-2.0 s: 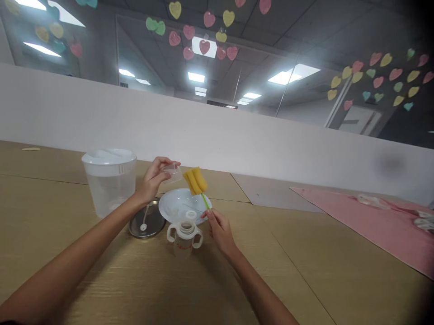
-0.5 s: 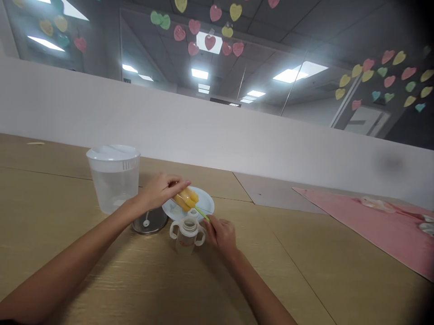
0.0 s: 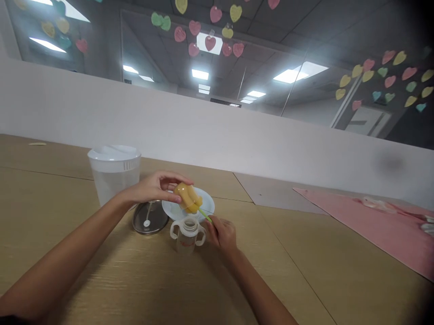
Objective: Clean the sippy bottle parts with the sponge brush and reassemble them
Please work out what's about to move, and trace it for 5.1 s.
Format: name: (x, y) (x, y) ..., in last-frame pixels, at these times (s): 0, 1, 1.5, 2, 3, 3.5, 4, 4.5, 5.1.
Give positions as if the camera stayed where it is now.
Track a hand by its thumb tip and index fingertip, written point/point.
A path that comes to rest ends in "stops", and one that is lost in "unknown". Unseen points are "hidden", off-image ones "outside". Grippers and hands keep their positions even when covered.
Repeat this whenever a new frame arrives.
yellow sponge brush with green handle: (195, 204) (205, 197) (199, 199) (202, 196) (204, 190) (204, 191) (202, 191) (200, 192) (208, 188)
clear dome bottle cap: (182, 192) (162, 174) (155, 203) (156, 205) (157, 208) stops
clear silicone nipple: (178, 206) (178, 206) hidden hidden (189, 184) (192, 182) (192, 183) (185, 186) (155, 217)
left hand: (183, 197)/(191, 186) (167, 174)/(166, 167) (158, 205)/(164, 196) (169, 201)/(175, 197) (189, 182)/(191, 179) (190, 182)/(189, 178) (191, 184)/(193, 183) (187, 181)/(184, 183) (152, 212)/(155, 211)
right hand: (208, 220)/(204, 222) (213, 218)/(208, 223) (210, 219)/(207, 226) (210, 217)/(209, 226) (211, 211)/(208, 221) (210, 208)/(206, 219) (208, 211)/(205, 223) (208, 211)/(205, 222) (213, 207)/(209, 218)

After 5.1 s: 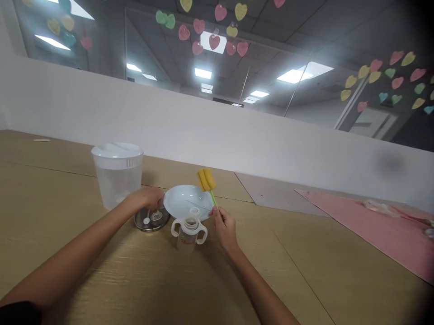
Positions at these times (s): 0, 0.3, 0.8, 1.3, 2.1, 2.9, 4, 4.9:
yellow sponge brush with green handle: (210, 187) (210, 188) (207, 187) (205, 189) (198, 198) (197, 195) (207, 189) (204, 189)
white screw collar ring: (195, 211) (195, 211) (192, 195) (188, 175) (191, 184) (183, 172) (154, 206) (152, 206)
left hand: (153, 210)/(157, 208) (164, 203)/(162, 204) (193, 213)/(188, 216) (187, 167)/(190, 173) (193, 178)/(193, 181) (179, 167)/(184, 171) (160, 205)/(149, 199) (153, 206)/(158, 197)
right hand: (214, 206)/(211, 217) (215, 206)/(210, 217) (214, 207)/(210, 217) (212, 209)/(209, 221) (208, 215)/(207, 225) (208, 214)/(208, 225) (213, 208)/(211, 220) (212, 209)/(211, 221)

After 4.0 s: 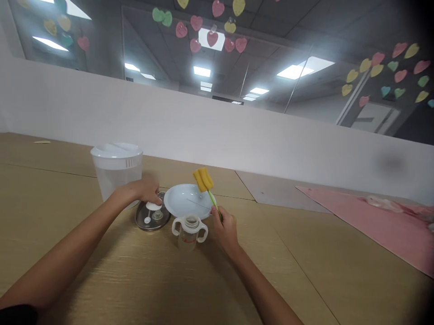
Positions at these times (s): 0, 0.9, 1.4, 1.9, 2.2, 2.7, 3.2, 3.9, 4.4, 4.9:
yellow sponge brush with green handle: (207, 188) (204, 188) (203, 190) (205, 189) (206, 189) (207, 188) (204, 185) (190, 200) (188, 195) (210, 184)
white screw collar ring: (154, 206) (153, 205) (155, 210) (157, 216) stops
clear sippy bottle with white handles: (189, 231) (189, 231) (189, 231) (189, 231) (190, 232) (191, 231) (177, 179) (175, 183) (177, 183) (167, 173)
left hand: (160, 204)/(150, 199) (154, 206)/(159, 196) unknown
right hand: (214, 207)/(212, 218) (213, 208)/(212, 220) (211, 208)/(211, 220) (212, 208)/(211, 220) (213, 208)/(214, 221) (214, 208)/(212, 219) (214, 213)/(211, 204) (209, 219)/(200, 207) (207, 217)/(202, 209) (227, 206)/(224, 201)

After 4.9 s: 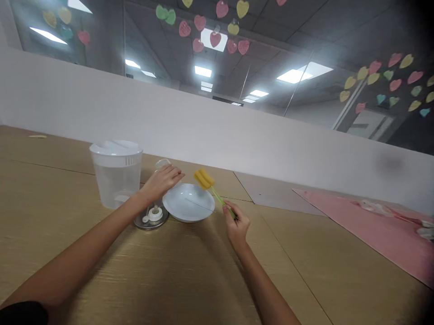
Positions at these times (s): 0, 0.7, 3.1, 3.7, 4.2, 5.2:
yellow sponge brush with green handle: (210, 185) (216, 200) hidden (216, 219) stops
clear sippy bottle with white handles: (166, 172) (183, 178) (192, 233) stops
straw with white weight and round disc: (147, 213) (147, 213) (139, 209) (181, 191) (187, 197) (195, 213)
thin wire straw brush: (197, 205) (197, 205) (207, 206) (188, 222) (192, 213) (199, 221)
left hand: (174, 178)/(184, 176) (191, 183)/(190, 156) (150, 193)/(154, 194) (186, 191)/(186, 196) (187, 195)/(191, 197) (198, 204)/(203, 209)
right hand: (225, 207)/(222, 202) (225, 211)/(222, 210) (219, 213)/(212, 206) (185, 267)/(180, 269) (193, 247)/(186, 246) (208, 234)/(198, 229)

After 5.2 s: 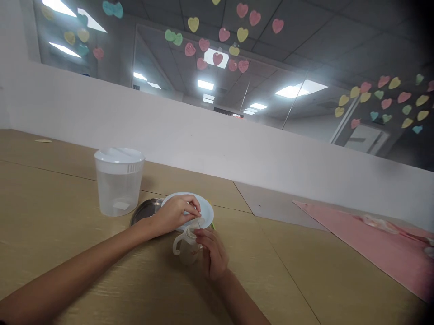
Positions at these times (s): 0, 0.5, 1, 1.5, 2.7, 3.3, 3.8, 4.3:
straw with white weight and round disc: (194, 223) (196, 224) (188, 207) (190, 202) (184, 213) (196, 206) (197, 208) (196, 222)
thin wire straw brush: (197, 231) (198, 232) (195, 222) (201, 220) (200, 217) (200, 222) (204, 219) (205, 219)
left hand: (197, 214)/(202, 219) (195, 216)/(199, 222) (190, 209)/(194, 212) (190, 203)/(194, 205) (185, 215)/(187, 218) (199, 205)/(200, 211) (200, 207)/(202, 212) (199, 219)/(194, 226)
right hand: (206, 245)/(196, 240) (201, 241)/(195, 233) (203, 238)/(196, 230) (210, 244)/(201, 242) (211, 225)/(206, 224) (207, 227)/(201, 226) (212, 223)/(206, 220) (211, 223)/(205, 221)

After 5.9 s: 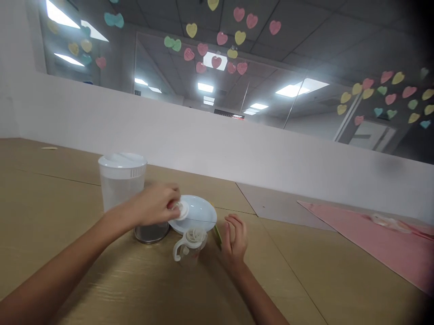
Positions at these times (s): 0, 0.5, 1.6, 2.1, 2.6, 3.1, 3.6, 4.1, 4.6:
clear silicone nipple: (178, 209) (210, 241) (208, 232) (213, 229) (206, 231) (209, 232) (204, 238) (209, 225) (198, 228)
white screw collar ring: (180, 210) (214, 248) (215, 236) (217, 234) (215, 237) (215, 236) (209, 246) (210, 232) (196, 233)
left hand: (176, 206)/(166, 211) (208, 238)/(201, 247) (201, 228)/(200, 235) (206, 243)/(211, 218) (206, 238)/(210, 230) (208, 236)/(204, 232) (202, 241)/(202, 236) (185, 257)/(206, 223) (186, 254)/(209, 226)
right hand: (229, 226)/(225, 218) (206, 261)/(216, 230) (215, 245)/(216, 225) (209, 241)/(222, 225) (205, 242)/(219, 226) (206, 240)/(218, 224) (200, 253)/(214, 233) (210, 237)/(212, 222) (195, 238)/(201, 224)

